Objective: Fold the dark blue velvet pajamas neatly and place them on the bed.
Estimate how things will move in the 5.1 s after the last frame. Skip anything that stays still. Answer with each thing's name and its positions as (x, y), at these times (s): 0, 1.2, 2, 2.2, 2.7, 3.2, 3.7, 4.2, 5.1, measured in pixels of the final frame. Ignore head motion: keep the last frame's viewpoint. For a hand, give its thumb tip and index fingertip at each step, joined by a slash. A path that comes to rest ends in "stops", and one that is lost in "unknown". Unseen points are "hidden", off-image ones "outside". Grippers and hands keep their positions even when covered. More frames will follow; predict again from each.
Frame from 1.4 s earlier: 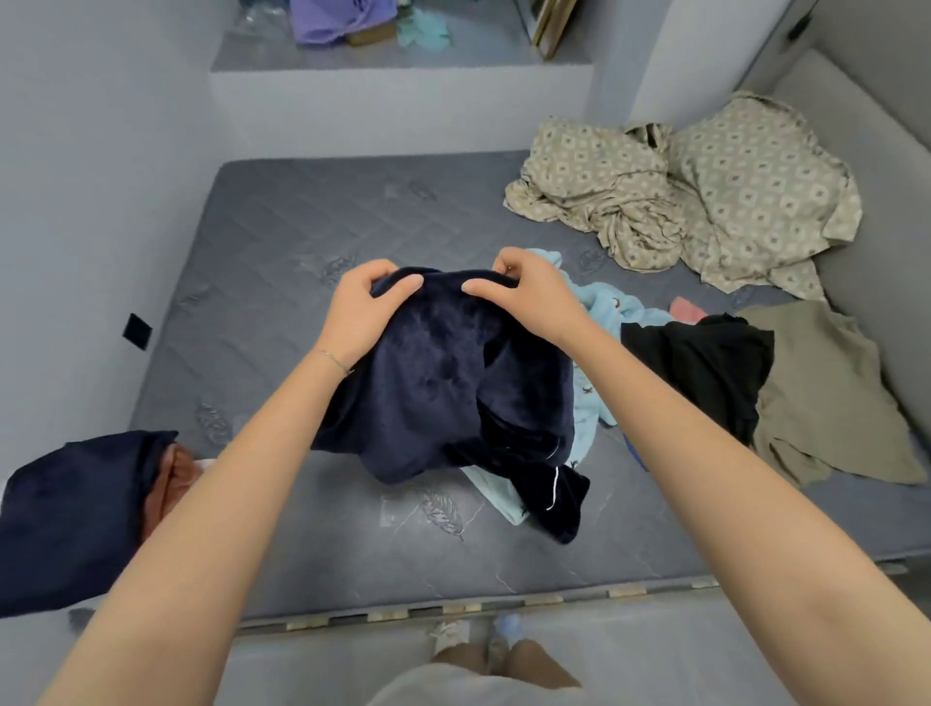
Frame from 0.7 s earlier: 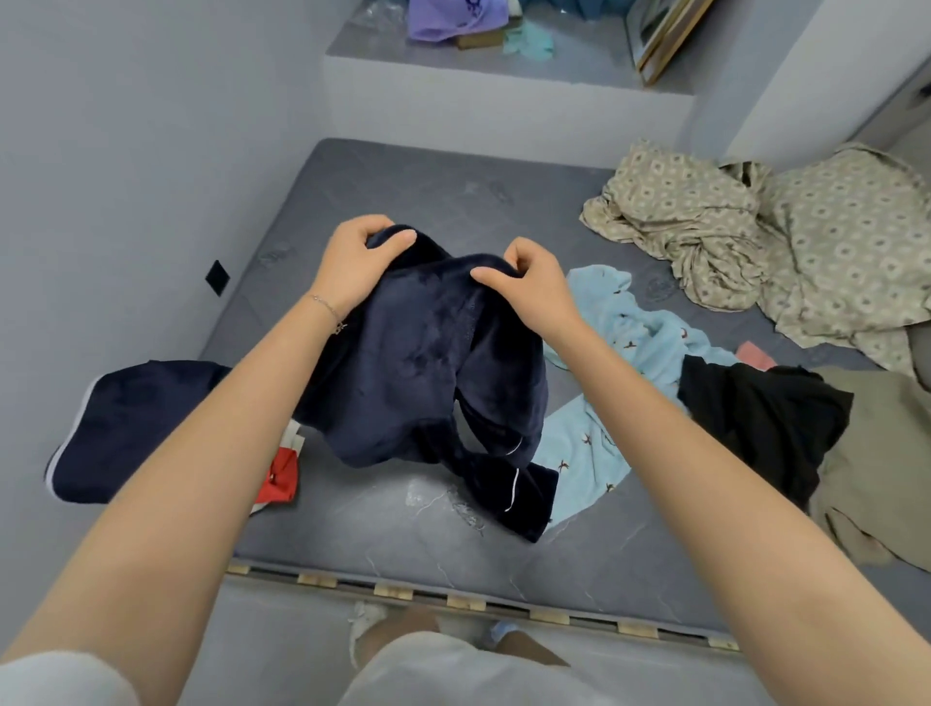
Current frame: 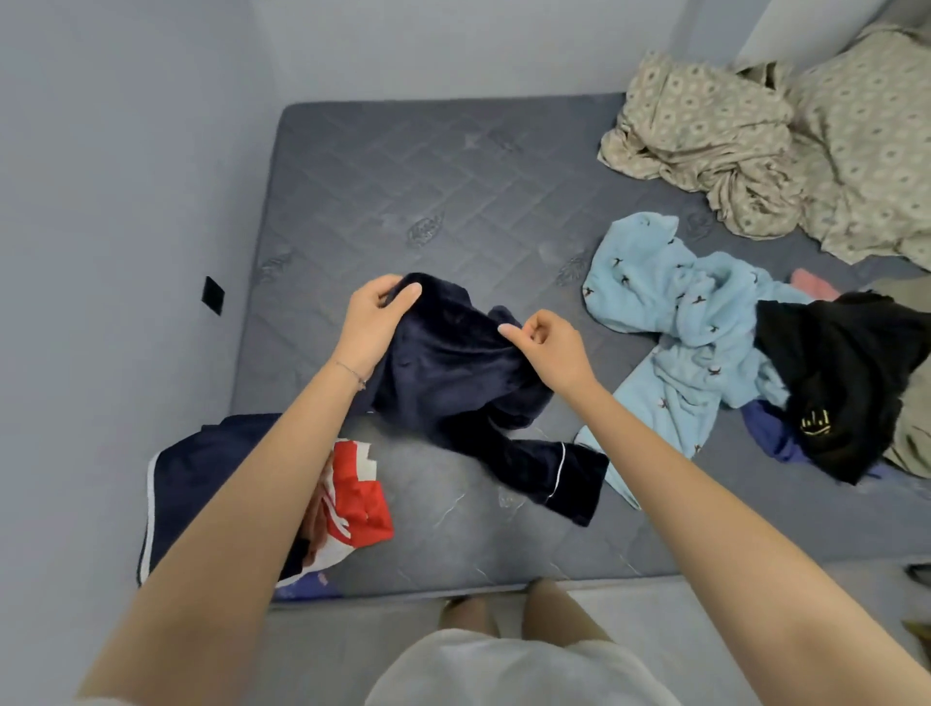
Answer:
dark blue velvet pajama top: (454, 381) (488, 431) (473, 416) (467, 421) (474, 434) (475, 433) (471, 435) (463, 436) (476, 355)
left hand: (416, 289)/(421, 298) (485, 390)/(475, 386) (490, 409)/(492, 398) (497, 434)/(502, 429) (460, 433)/(448, 420) (484, 465)/(476, 459) (449, 436)/(440, 436) (436, 413)/(435, 409) (421, 249)/(408, 271)
right hand: (501, 326)/(527, 343) (521, 409)/(540, 411) (485, 362)/(505, 358) (468, 383)/(490, 366) (532, 407)/(533, 418) (504, 403)/(531, 377) (527, 414)/(551, 381) (468, 399)/(478, 372) (476, 225)/(514, 248)

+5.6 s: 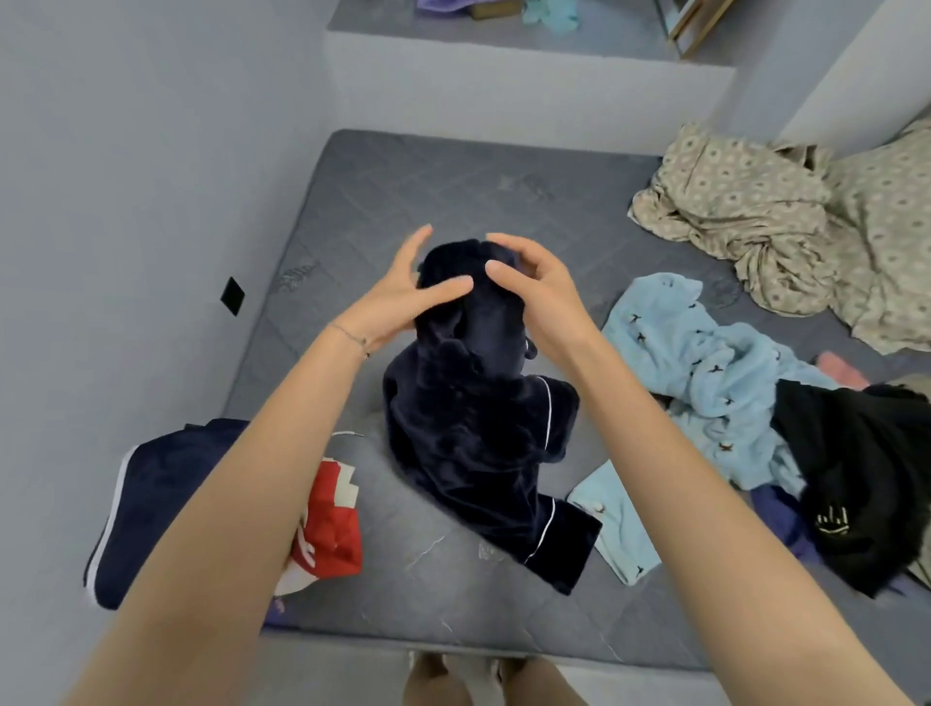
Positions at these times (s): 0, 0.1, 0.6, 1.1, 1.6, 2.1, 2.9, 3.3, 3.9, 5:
dark blue velvet pajama top: (473, 410) (475, 421) (455, 426) (444, 471) (426, 480) (414, 486) (420, 438) (426, 409) (438, 415) (570, 504)
left hand: (468, 280)/(446, 238) (464, 316)/(464, 301) (390, 332)/(401, 319) (422, 444)/(400, 383) (395, 455)/(393, 453) (382, 438)/(379, 426) (362, 254)/(368, 266) (325, 178)/(331, 191) (309, 188)/(316, 198) (438, 323)/(496, 334)
right hand: (483, 269)/(484, 243) (487, 301)/(492, 268) (462, 402)/(472, 391) (445, 423)/(454, 424) (434, 459)/(447, 391) (407, 436)/(425, 435) (444, 421)/(441, 383) (512, 421)/(508, 348) (566, 354)/(567, 368) (754, 346)/(784, 378)

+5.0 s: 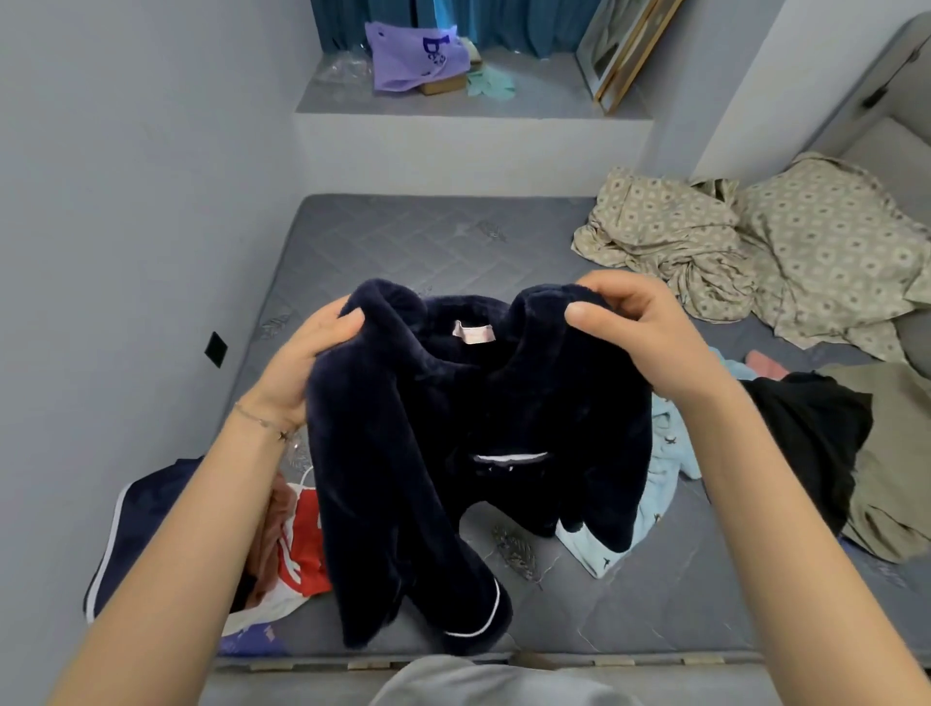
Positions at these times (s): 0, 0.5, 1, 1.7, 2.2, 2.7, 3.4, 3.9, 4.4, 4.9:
dark blue velvet pajama top: (458, 429) (465, 490) (460, 500) (445, 489) (436, 487) (428, 493) (459, 476) (463, 461) (479, 453) (492, 448)
left hand: (368, 323)/(402, 323) (404, 370)/(397, 381) (448, 400)/(441, 379) (547, 424)/(549, 405) (559, 450)/(563, 431) (544, 455)/(545, 451) (589, 405)/(588, 404) (597, 404)/(595, 400) (652, 425)/(649, 428) (658, 415)/(656, 419)
right hand: (552, 310)/(564, 325) (525, 362)/(532, 376) (528, 398)/(539, 383) (581, 434)/(591, 435) (585, 457)/(586, 453) (551, 464)/(558, 464) (610, 432)/(617, 454) (634, 447)/(643, 458) (652, 448)/(668, 459) (685, 467)/(693, 468)

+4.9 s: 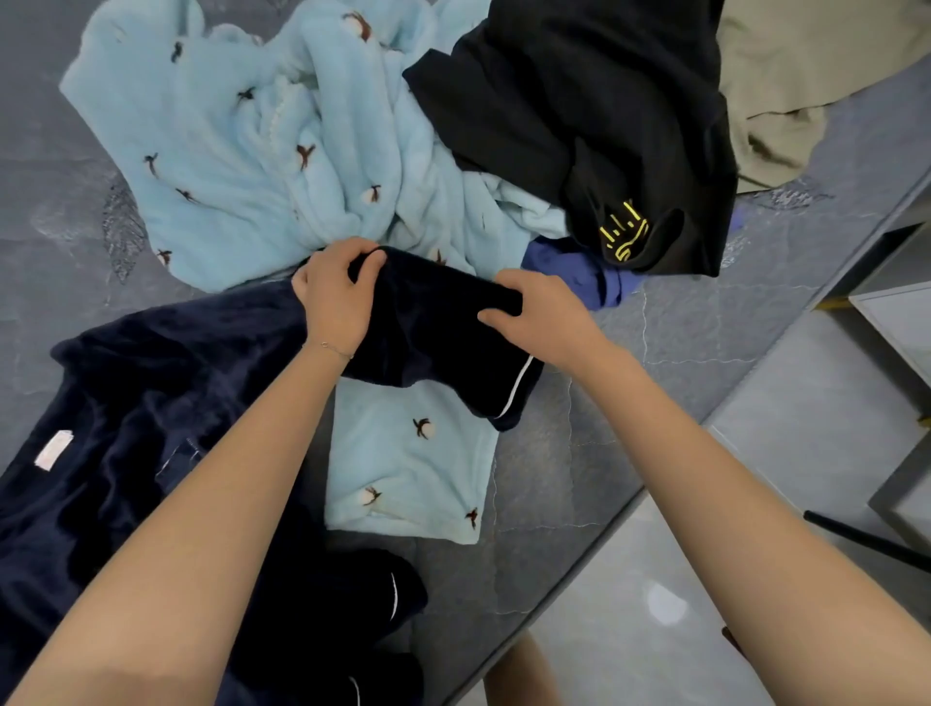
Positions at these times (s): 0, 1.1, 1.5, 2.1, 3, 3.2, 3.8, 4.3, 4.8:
dark blue velvet pajama top: (196, 509) (176, 572) (175, 579) (189, 614) (189, 614) (189, 614) (196, 623) (153, 650) (167, 643)
left hand: (376, 246)/(383, 251) (251, 409)/(233, 368) (248, 447)/(235, 399) (234, 444)/(193, 398) outside outside outside/(14, 702) outside outside
right hand: (478, 313)/(490, 308) (498, 258)/(494, 234) (435, 277)/(449, 234) (358, 328)/(360, 263) (59, 564)/(18, 507) (34, 607)/outside outside outside outside

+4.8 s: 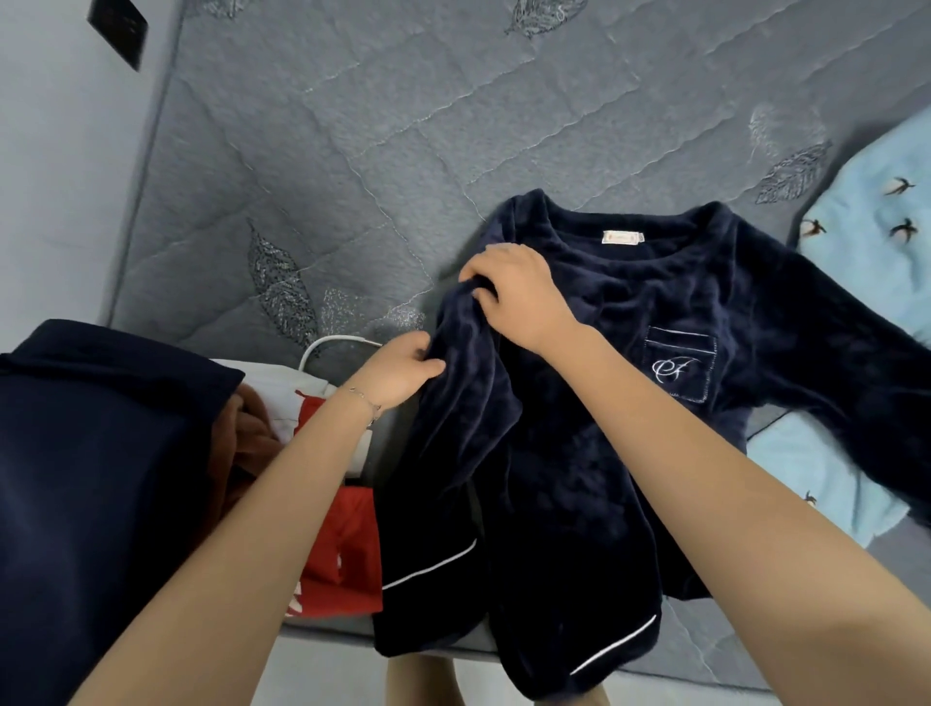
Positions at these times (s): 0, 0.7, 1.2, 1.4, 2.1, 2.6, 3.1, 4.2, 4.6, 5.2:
dark blue velvet pajama top: (589, 437) (589, 440) (592, 441) (594, 440) (601, 446) (590, 454) (559, 456) (611, 457) (635, 437) (637, 425)
left hand: (441, 364)/(438, 366) (433, 380)/(418, 379) (434, 327)/(426, 320) (436, 331)/(423, 335) (413, 329)/(418, 309) (274, 314)/(241, 279) (118, 275)/(112, 261) (429, 243)/(430, 261) (583, 281)/(583, 296) (657, 343)/(650, 307)
right hand: (481, 289)/(464, 279) (487, 283)/(490, 282) (467, 295)/(463, 301) (458, 306)/(442, 280) (470, 253)/(459, 243) (342, 255)/(378, 268) (318, 220)/(347, 244) (461, 278)/(430, 282) (587, 347)/(597, 296) (761, 320)/(758, 321)

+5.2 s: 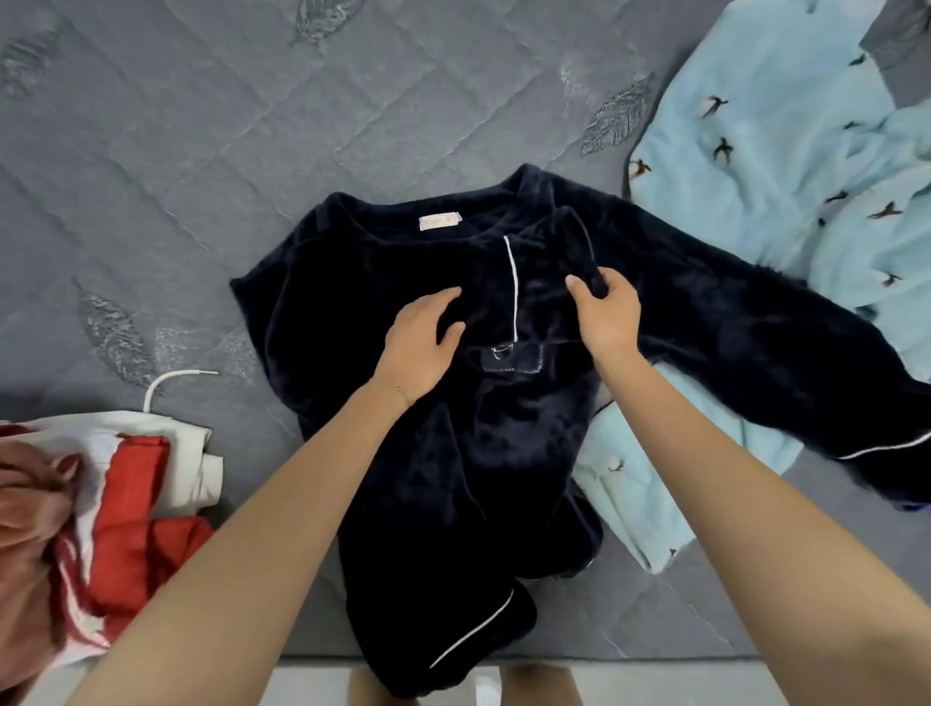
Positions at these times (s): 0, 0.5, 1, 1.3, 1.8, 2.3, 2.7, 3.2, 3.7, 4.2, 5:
dark blue velvet pajama top: (463, 408) (456, 406) (448, 437) (452, 450) (464, 451) (470, 466) (471, 495) (475, 494) (471, 489) (473, 474) (468, 474)
left hand: (459, 322)/(454, 287) (427, 433)/(416, 385) (412, 598)/(376, 581) (349, 617)/(346, 649) (382, 619)/(334, 625) (406, 614)/(373, 611) (320, 669)/(328, 655) (277, 664)/(284, 659) (303, 670)/(294, 693) (353, 668)/(331, 646) (358, 693)/(311, 661)
right hand: (569, 278)/(575, 278) (535, 404)/(583, 369) (527, 560)/(531, 516) (559, 578)/(557, 577) (629, 584)/(635, 570) (600, 604)/(618, 617) (594, 650)/(591, 621) (693, 637)/(698, 622) (684, 641)/(690, 630) (655, 635)/(665, 616) (633, 642)/(664, 618)

